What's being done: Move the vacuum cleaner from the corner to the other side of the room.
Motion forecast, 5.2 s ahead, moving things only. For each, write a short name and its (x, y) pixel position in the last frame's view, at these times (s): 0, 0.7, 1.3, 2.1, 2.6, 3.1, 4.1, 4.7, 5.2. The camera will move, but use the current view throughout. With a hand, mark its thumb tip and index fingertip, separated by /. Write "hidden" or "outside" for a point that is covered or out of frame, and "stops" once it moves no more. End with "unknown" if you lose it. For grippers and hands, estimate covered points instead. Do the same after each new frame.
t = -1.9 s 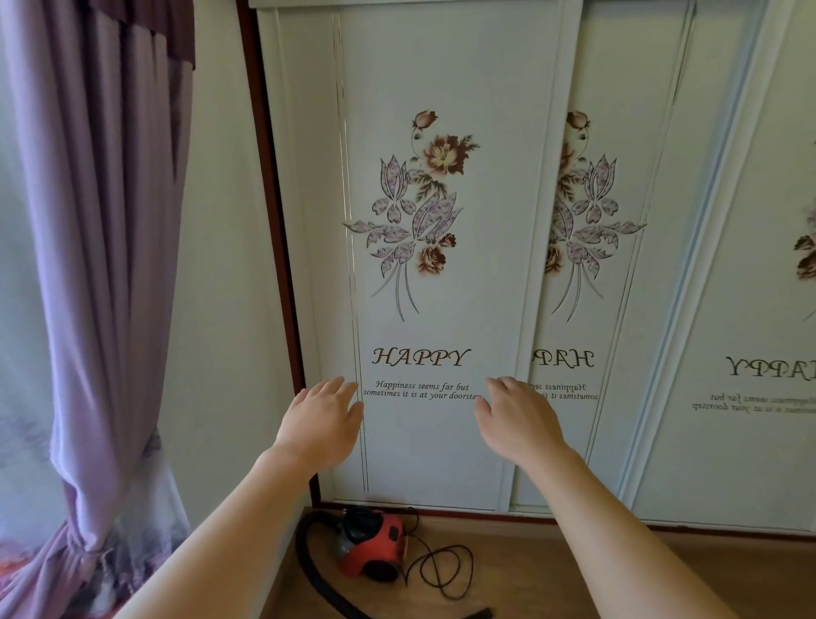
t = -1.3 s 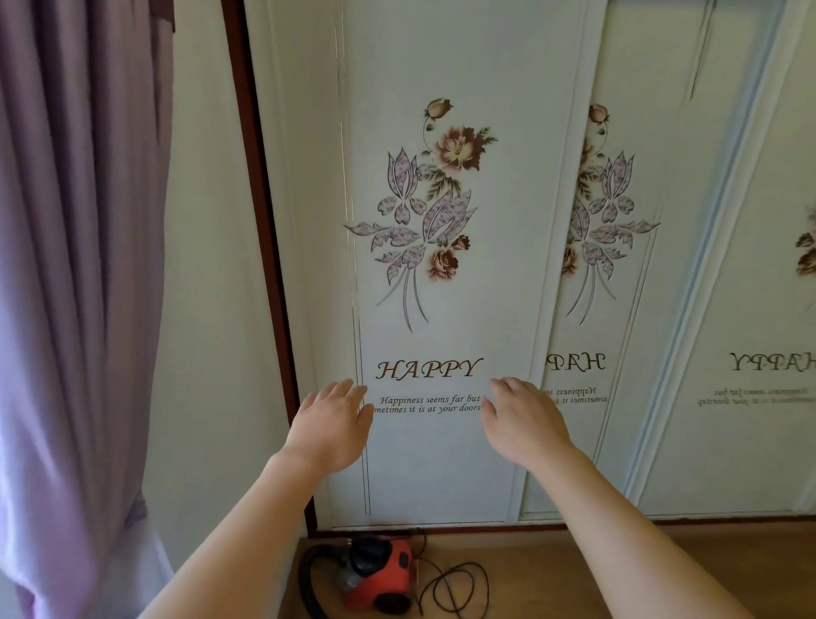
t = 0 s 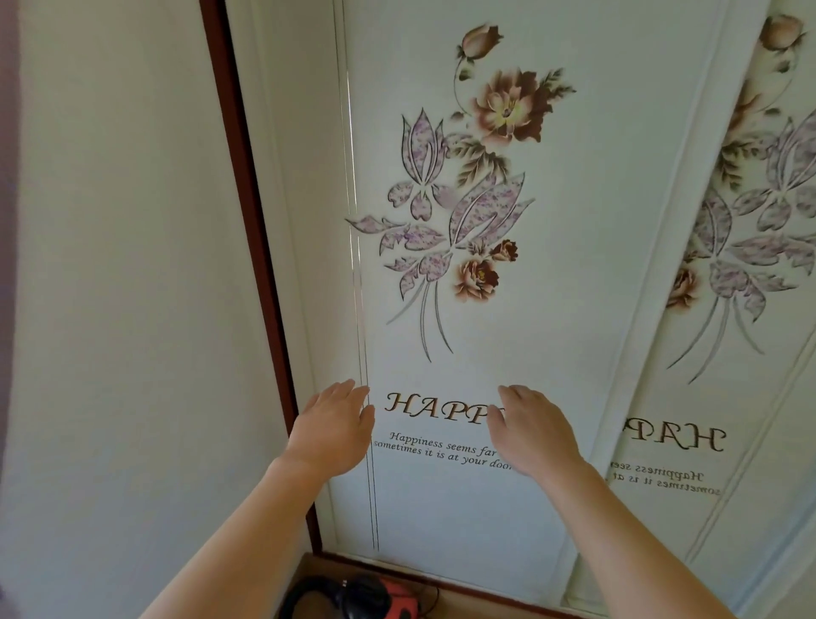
red and black vacuum cleaner with hose: (376, 600) (376, 600) (376, 600) (376, 600) (376, 600) (376, 600) (376, 600) outside outside
left hand: (367, 402)/(365, 383) (338, 360)/(335, 359) (322, 368)/(311, 359) (286, 431)/(267, 429) (280, 485)/(264, 489) (315, 564)/(309, 574) outside outside outside
right hand: (495, 403)/(503, 405) (423, 360)/(430, 356) (385, 345)/(382, 343) (348, 397)/(348, 403) (341, 439)/(341, 443) (360, 503)/(358, 504) (360, 587)/(359, 582) (359, 591)/(358, 585) (358, 591)/(357, 589)

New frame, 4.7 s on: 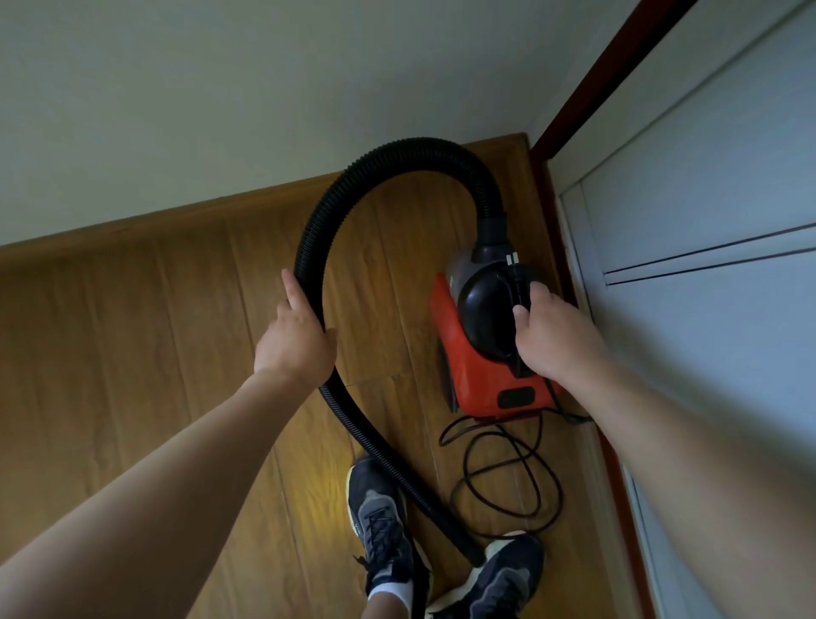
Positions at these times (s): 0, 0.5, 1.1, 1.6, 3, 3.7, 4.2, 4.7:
red and black vacuum cleaner with hose: (493, 338) (473, 331) (464, 361) hidden hidden hidden hidden hidden
left hand: (328, 328)/(284, 264) (324, 326)/(303, 303) (317, 336)/(282, 298) (278, 358)/(238, 321) unknown
right hand: (518, 303)/(528, 290) (518, 299)/(519, 290) (514, 308)/(508, 314) (515, 318)/(499, 309) unknown

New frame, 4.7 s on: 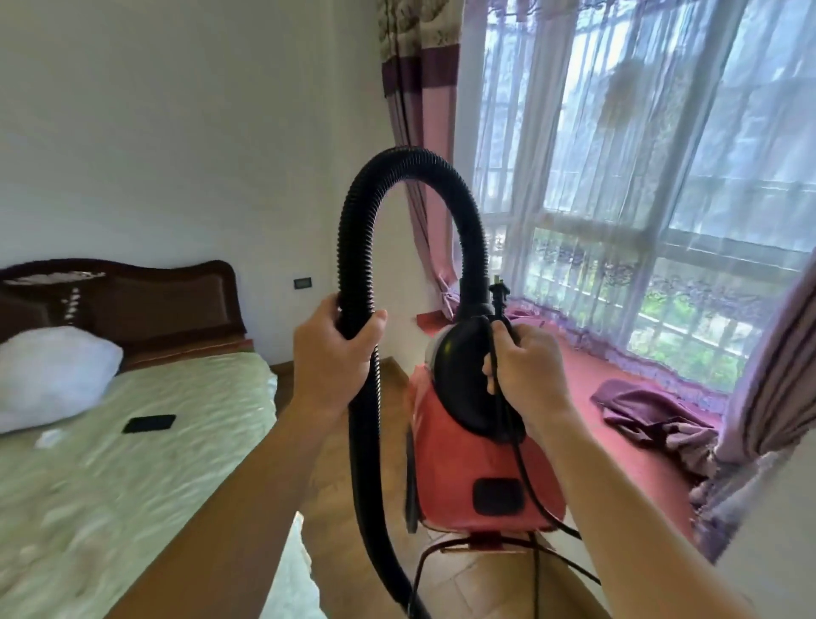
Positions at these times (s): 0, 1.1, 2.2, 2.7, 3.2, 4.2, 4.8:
red and black vacuum cleaner with hose: (479, 430) outside hidden hidden hidden hidden hidden
black power plug with cord: (498, 291) outside hidden hidden hidden hidden hidden
left hand: (380, 309)/(366, 312) outside unknown
right hand: (499, 322)/(485, 351) outside unknown

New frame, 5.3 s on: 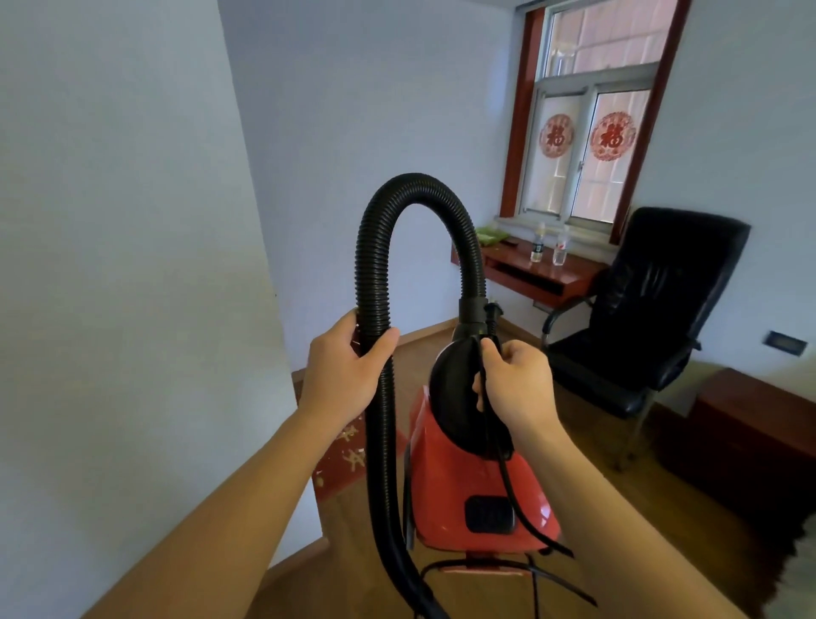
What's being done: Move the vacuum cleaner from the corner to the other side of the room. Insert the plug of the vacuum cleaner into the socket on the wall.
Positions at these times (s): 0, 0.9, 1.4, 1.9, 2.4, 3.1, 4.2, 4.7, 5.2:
red and black vacuum cleaner with hose: (477, 453) (511, 316) (545, 293) (564, 276) (529, 287) (504, 302) (463, 359) (457, 373) (452, 378)
black power plug with cord: (492, 313) (531, 244) (557, 237) (558, 232) (521, 253) (491, 281) (454, 341) (448, 356) (444, 361)
left hand: (394, 327)/(387, 326) (474, 247)/(472, 251) (512, 238)/(510, 242) (523, 237)/(522, 242) (492, 258)/(491, 260) (472, 285)/(472, 284) (440, 349)/(439, 349) (434, 365)/(432, 367) (432, 372)/(429, 373)
right hand: (489, 339)/(484, 364) (527, 260)/(521, 274) (554, 249)/(553, 260) (559, 243)/(560, 252) (522, 261)/(524, 267) (494, 286)/(496, 294) (456, 346)/(457, 351) (451, 360)/(453, 365) (447, 365)/(448, 369)

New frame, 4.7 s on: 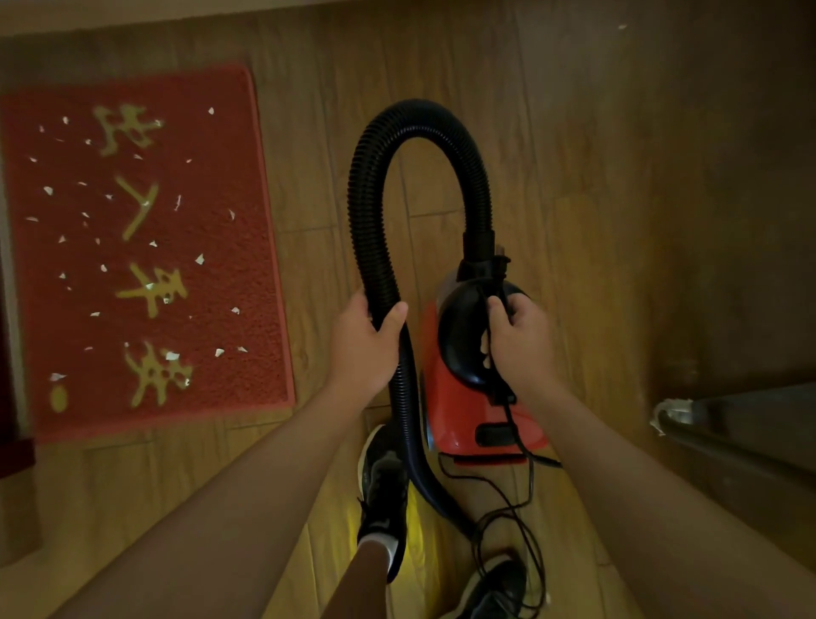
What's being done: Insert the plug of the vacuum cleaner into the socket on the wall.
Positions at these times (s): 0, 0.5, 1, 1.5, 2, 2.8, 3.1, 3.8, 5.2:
red and black vacuum cleaner with hose: (478, 373) (467, 350) (470, 346) (473, 345) stops
black power plug with cord: (500, 264) (485, 250) (490, 257) (496, 264) (497, 266) (499, 268) (499, 268) (499, 270) (617, 300)
left hand: (399, 302)/(395, 294) (398, 292)/(393, 282) (404, 294)/(399, 287) (405, 301)/(399, 295) (403, 304)/(397, 296) (400, 316)/(392, 310) (393, 317)/(386, 310) (389, 324)/(381, 316) (567, 461)/(576, 431)
right hand: (494, 298)/(488, 321) (481, 280)/(472, 299) (487, 285)/(476, 299) (492, 292)/(482, 304) (494, 294)/(483, 302) (496, 299)/(488, 299) (496, 282)/(496, 283) (495, 275)/(494, 274) (607, 313)/(606, 329)

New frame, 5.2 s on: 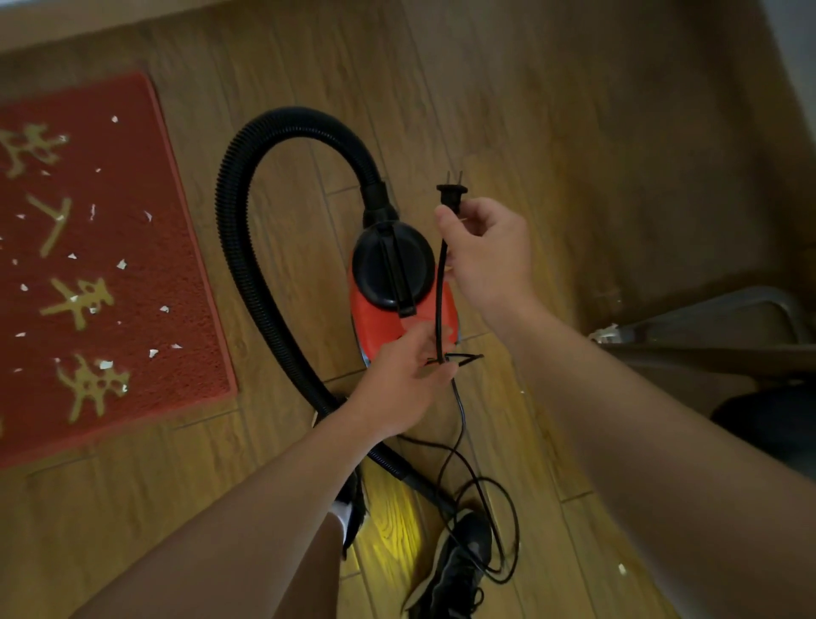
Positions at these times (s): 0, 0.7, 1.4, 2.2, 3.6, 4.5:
black power plug with cord: (451, 194) (682, 113) hidden hidden hidden hidden
left hand: (451, 363)/(457, 335) (552, 412)/(595, 405) unknown
right hand: (439, 204)/(437, 216) (661, 133)/(642, 148) unknown

